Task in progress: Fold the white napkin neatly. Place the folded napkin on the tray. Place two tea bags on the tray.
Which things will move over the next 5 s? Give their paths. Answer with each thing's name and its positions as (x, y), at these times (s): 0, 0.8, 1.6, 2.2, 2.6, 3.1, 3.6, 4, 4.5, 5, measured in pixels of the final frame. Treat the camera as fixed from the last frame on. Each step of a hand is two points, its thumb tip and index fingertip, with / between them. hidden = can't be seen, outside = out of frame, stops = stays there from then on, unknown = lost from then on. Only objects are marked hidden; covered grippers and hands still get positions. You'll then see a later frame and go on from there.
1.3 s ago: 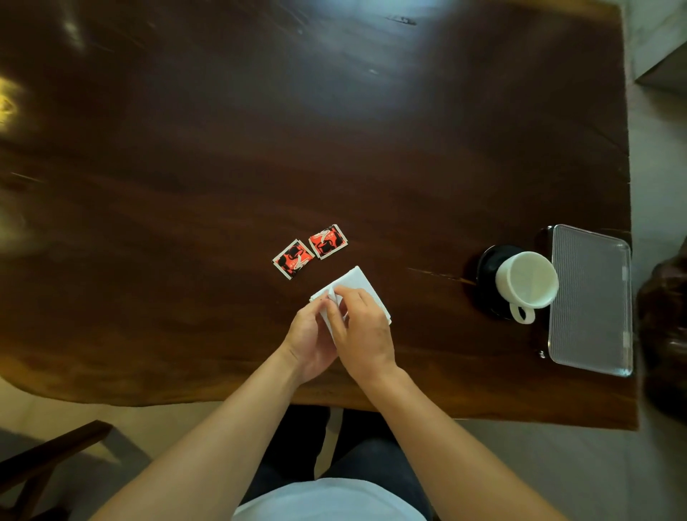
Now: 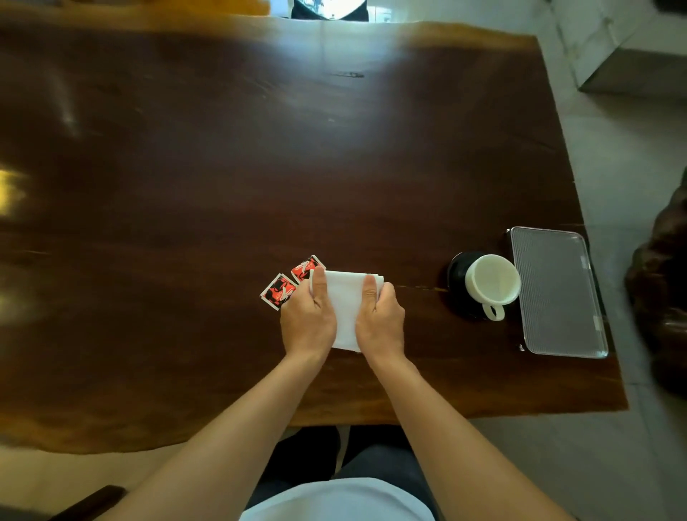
white folded napkin: (346, 308) (374, 293) (543, 260) (584, 254) (549, 252) stops
left hand: (317, 267)/(327, 300) (358, 243)/(354, 280) (523, 199)/(527, 242) (585, 266)/(572, 254) (551, 263)/(526, 248) (546, 268)/(541, 255) (559, 278)/(554, 276) (549, 263)/(543, 260) (377, 251)/(371, 244) (281, 292)/(279, 285)
right hand: (370, 274)/(365, 294) (402, 253)/(403, 265) (619, 224)/(587, 235) (619, 254)/(610, 242) (575, 267)/(570, 248) (575, 272)/(575, 262) (579, 273)/(571, 268) (561, 254)/(551, 248) (401, 240)/(391, 230) (322, 260)/(318, 256)

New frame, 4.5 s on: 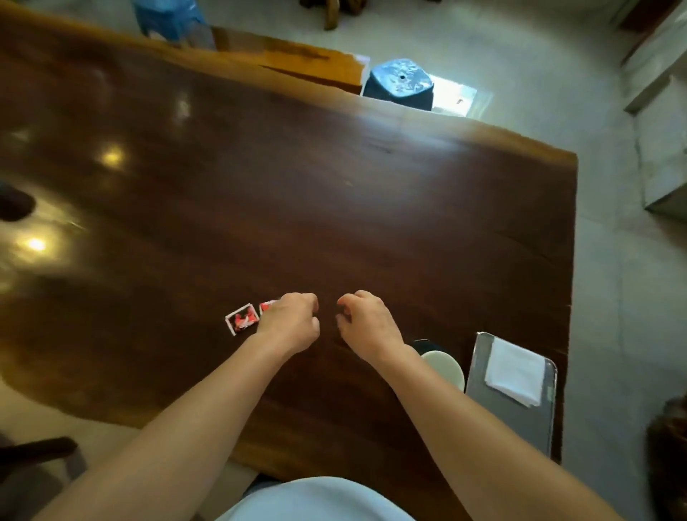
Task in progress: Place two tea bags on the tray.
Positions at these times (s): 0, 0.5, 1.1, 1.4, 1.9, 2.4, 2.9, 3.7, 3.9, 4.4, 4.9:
red and black tea bag: (243, 319) (243, 319) (247, 317) (250, 320) (266, 338) (364, 360) (469, 416) (491, 434) (483, 428) stops
red and black tea bag: (268, 307) (268, 307) (272, 311) (273, 325) (289, 348) (370, 358) (492, 436) (541, 450) (526, 446) (520, 445) (518, 445)
left hand: (314, 313)/(316, 306) (232, 321)/(235, 314) (240, 321)/(236, 305) (240, 327)/(236, 308) (259, 341)/(260, 336) (375, 387)/(375, 372) (482, 437)/(484, 434) (495, 446)/(496, 445) (488, 436)/(488, 435) (491, 428)/(481, 434) (499, 429)/(479, 428)
right hand: (338, 311)/(336, 299) (275, 305)/(275, 300) (277, 318)/(273, 297) (277, 327)/(273, 308) (288, 337)/(293, 337) (367, 354)/(373, 340) (511, 434)/(496, 428) (553, 442)/(546, 442) (540, 444)/(537, 438) (536, 440)/(533, 431) (537, 441)/(533, 434)

